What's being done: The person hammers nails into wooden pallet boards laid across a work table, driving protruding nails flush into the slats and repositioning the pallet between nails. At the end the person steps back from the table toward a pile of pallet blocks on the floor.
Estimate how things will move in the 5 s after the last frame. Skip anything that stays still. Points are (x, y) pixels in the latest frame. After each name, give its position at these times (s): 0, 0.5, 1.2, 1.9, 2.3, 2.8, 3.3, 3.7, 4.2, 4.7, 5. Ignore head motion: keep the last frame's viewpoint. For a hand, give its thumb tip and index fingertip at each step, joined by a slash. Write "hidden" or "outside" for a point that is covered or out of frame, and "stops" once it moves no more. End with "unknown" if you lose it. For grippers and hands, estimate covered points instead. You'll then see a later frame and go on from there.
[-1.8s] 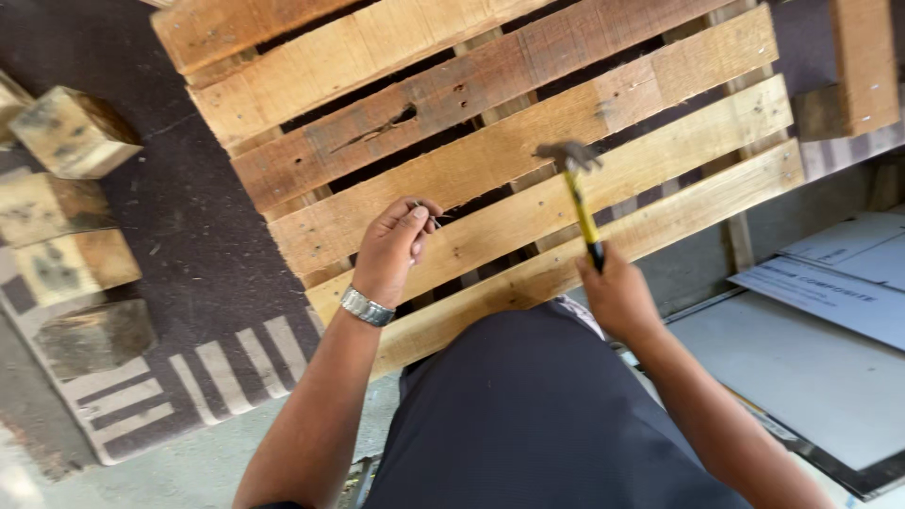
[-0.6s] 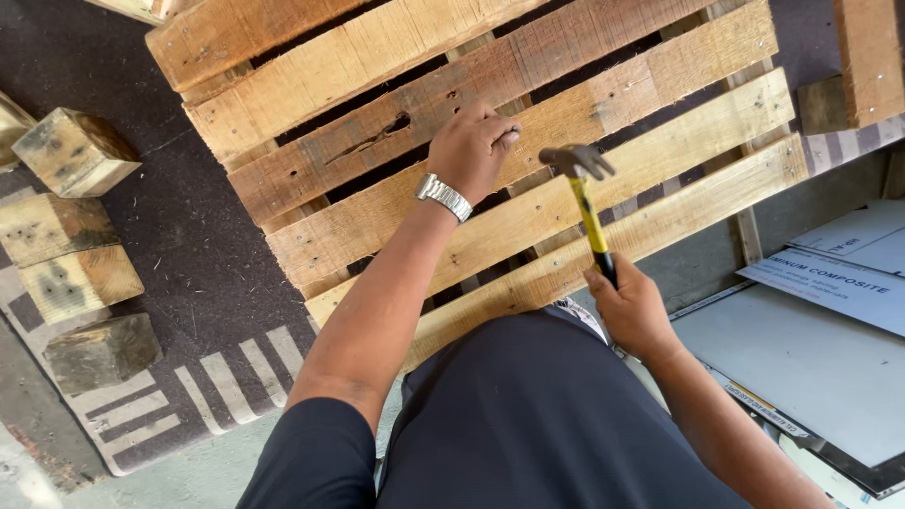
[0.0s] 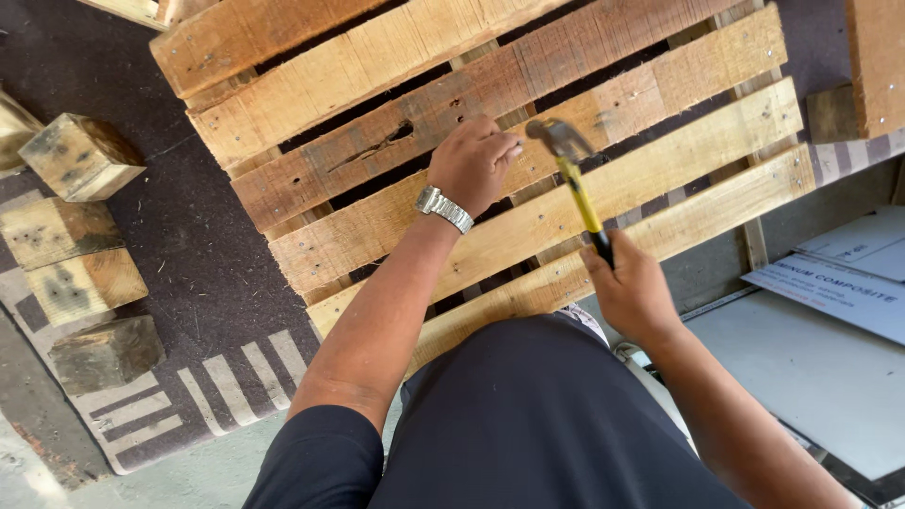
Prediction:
claw hammer with yellow and black handle: (581, 195) (577, 177) (869, 322) (563, 202) (660, 233) (583, 225) (604, 84) (568, 115) (565, 93) (551, 91) (789, 48)
small bunch of nails: (515, 146) (402, 165) (375, 163) (401, 239) (395, 222) (492, 95) (484, 101) (484, 106) (483, 103) (428, 126) (397, 139)
left hand: (518, 145)/(515, 139) (403, 169)/(410, 150) (393, 170)/(382, 131) (389, 227)/(400, 224) (394, 221)/(407, 219) (491, 98)/(492, 97) (483, 101)/(486, 103) (486, 101)/(486, 104) (477, 99)/(477, 81) (385, 136)/(379, 124) (381, 133)/(372, 123)
right hand: (590, 245)/(600, 254) (596, 238)/(606, 245) (762, 293)/(733, 281) (576, 242)/(586, 246) (623, 240)/(625, 245) (600, 280)/(611, 282) (637, 154)/(639, 157) (615, 159)/(622, 157) (613, 146)/(626, 153) (611, 133)/(627, 135) (696, 105)/(678, 101)

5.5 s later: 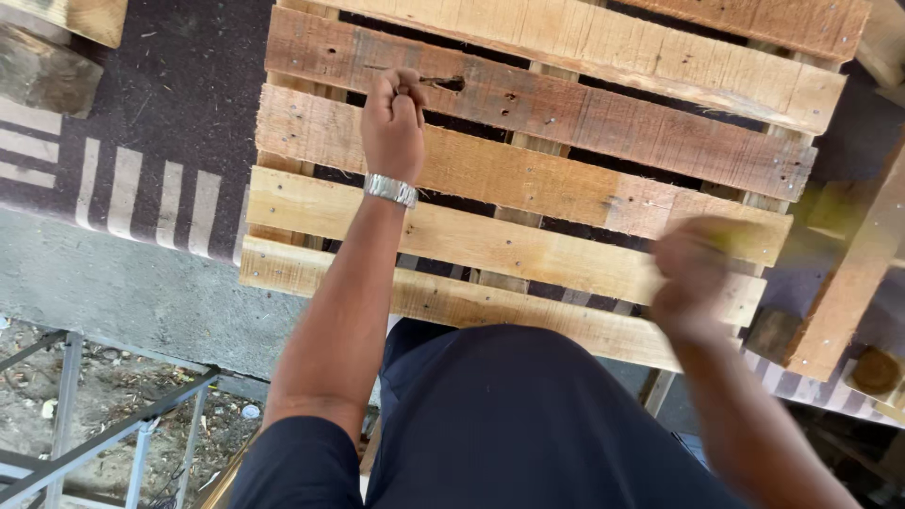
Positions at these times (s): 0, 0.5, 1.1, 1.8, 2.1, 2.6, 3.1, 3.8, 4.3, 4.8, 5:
claw hammer with yellow and black handle: (756, 238) (587, 175) (623, 140) (657, 200) (593, 207) (654, 130) (627, 137) (835, 198) (849, 230) (781, 213) (661, 97)
small bunch of nails: (404, 89) (410, 191) (400, 181) (418, 157) (522, 101) (549, 94) (549, 101) hidden hidden hidden hidden
left hand: (401, 91)/(414, 82) (406, 188)/(413, 175) (414, 191)/(422, 178) (428, 163)/(434, 155) (521, 100)/(524, 94) (543, 94)/(545, 92) (545, 98)/(547, 99) (449, 60)/(442, 56) (433, 58)/(425, 58) (429, 59)/(422, 56) (424, 62)/(418, 52)
right hand: (696, 250)/(690, 252) (630, 211)/(628, 239) (637, 223)/(644, 232) (636, 232)/(641, 230) (601, 262)/(614, 269) (646, 212)/(648, 205) (633, 206)/(633, 205) (710, 206)/(706, 205) (740, 197)/(715, 188) (705, 220)/(689, 221) (657, 190)/(658, 192)

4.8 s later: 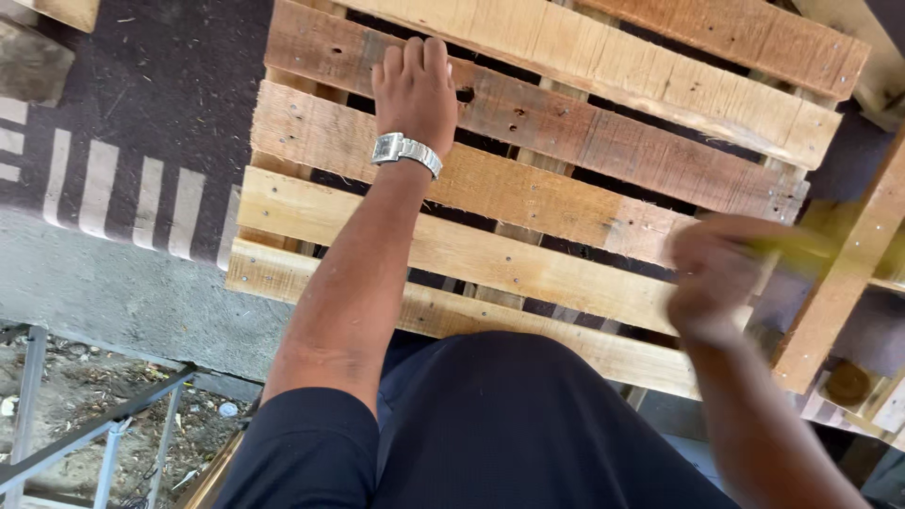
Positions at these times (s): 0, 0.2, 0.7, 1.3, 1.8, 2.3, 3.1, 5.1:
claw hammer with yellow and black handle: (799, 247) (680, 121) (740, 116) (680, 167) (625, 187) (720, 109) (623, 128) (619, 138)
small bunch of nails: hidden hidden hidden (436, 65) (570, 67) (574, 76) hidden hidden
left hand: (443, 65)/(437, 61) (438, 67)/(433, 57) (424, 61)/(426, 60) (434, 64)/(441, 57) (575, 66)/(575, 66) (568, 74)/(573, 69) (504, 72)/(489, 7) (469, 53)/outside
right hand: (722, 250)/(704, 248) (671, 213)/(671, 215) (693, 209)/(695, 217) (634, 225)/(642, 226) (615, 252)/(618, 262) (683, 189)/(685, 190) (642, 175)/(647, 182) (620, 201)/(625, 213)

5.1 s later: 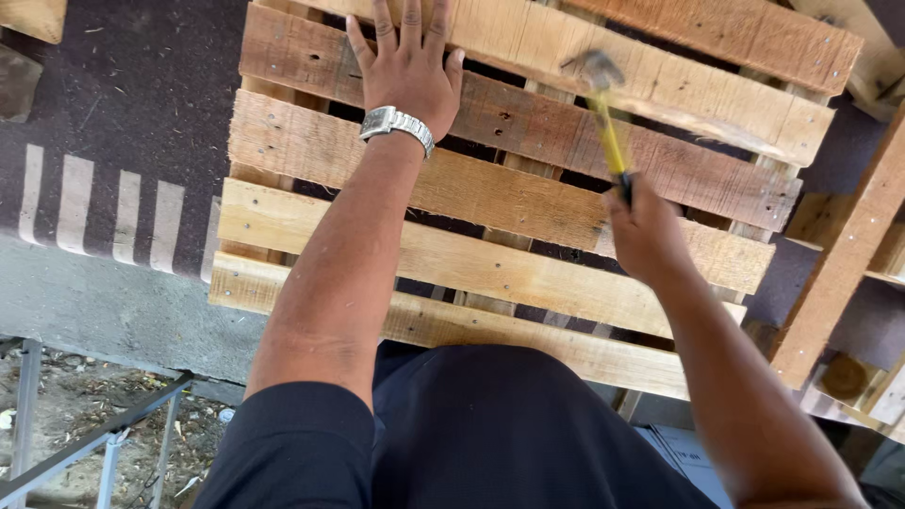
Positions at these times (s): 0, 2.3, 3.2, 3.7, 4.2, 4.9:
claw hammer with yellow and black handle: (608, 134) (533, 285) (529, 271) (661, 141) (791, 141) (628, 135)
left hand: (454, 51)/outside outside (586, 38)/(587, 39) (584, 38)/(587, 37) outside outside
right hand: (611, 198)/(616, 210) (508, 320)/(510, 339) (504, 311)/(509, 317) (606, 197)/(620, 194) (682, 169)/(679, 172) (581, 153)/(580, 178)

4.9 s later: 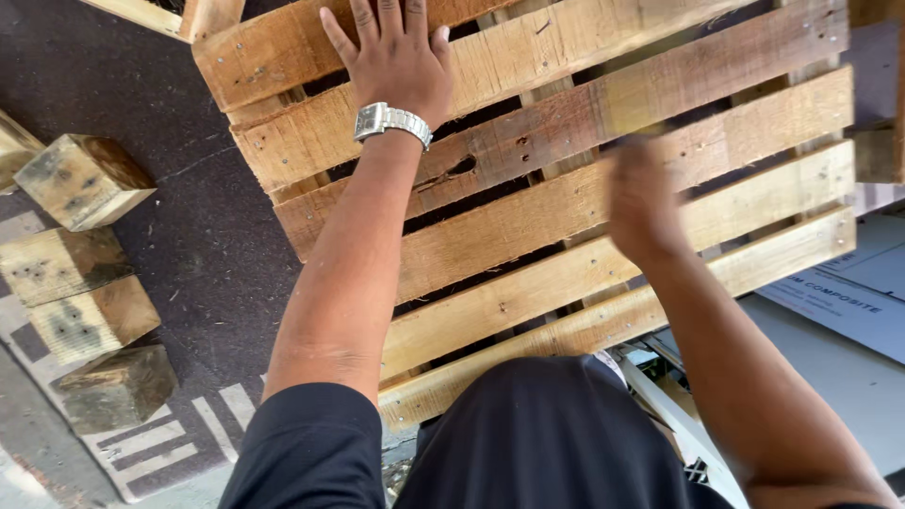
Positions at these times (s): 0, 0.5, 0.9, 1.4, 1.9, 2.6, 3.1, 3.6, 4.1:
claw hammer with yellow and black handle: (632, 99) (577, 100) (895, 139) (708, 79) (636, 294) (676, 338) outside outside outside
left hand: (438, 25)/outside (439, 19)/outside (436, 20)/outside (437, 17)/outside (430, 14)/outside (520, 326)/(494, 290) stops
right hand: (598, 143)/(609, 160) (575, 167)/(588, 172) (760, 156)/(740, 145) (636, 111)/(637, 124) (672, 337)/(685, 330) (677, 367)/(683, 366) (904, 339)/(879, 323) outside outside

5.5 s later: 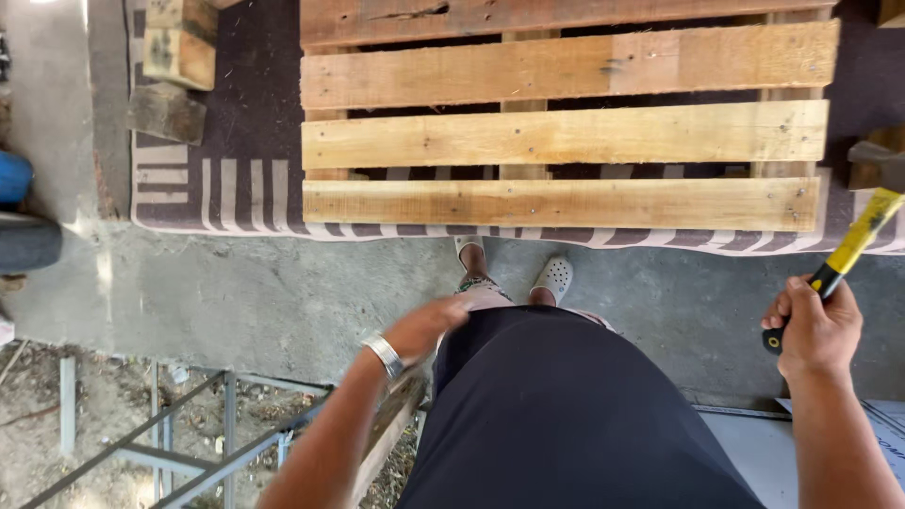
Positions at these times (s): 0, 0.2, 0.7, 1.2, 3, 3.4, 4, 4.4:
claw hammer with yellow and black handle: (855, 240) (843, 246) (761, 334) (676, 357) hidden outside outside (867, 59)
wooden pallet: (544, 64) (544, 64) (544, 64) (547, 35) outside outside (511, 18) (514, 94)
left hand: (464, 315)/(470, 300) (559, 362)/(596, 338) (475, 284)/(490, 247) (468, 207)/(482, 175) outside (283, 35)/(180, 24) (259, 14)/outside (336, 98)/(278, 81)
right hand: (793, 280)/(796, 296) (780, 289)/(785, 294) (736, 370)/(736, 381) (673, 384)/(681, 394) unknown

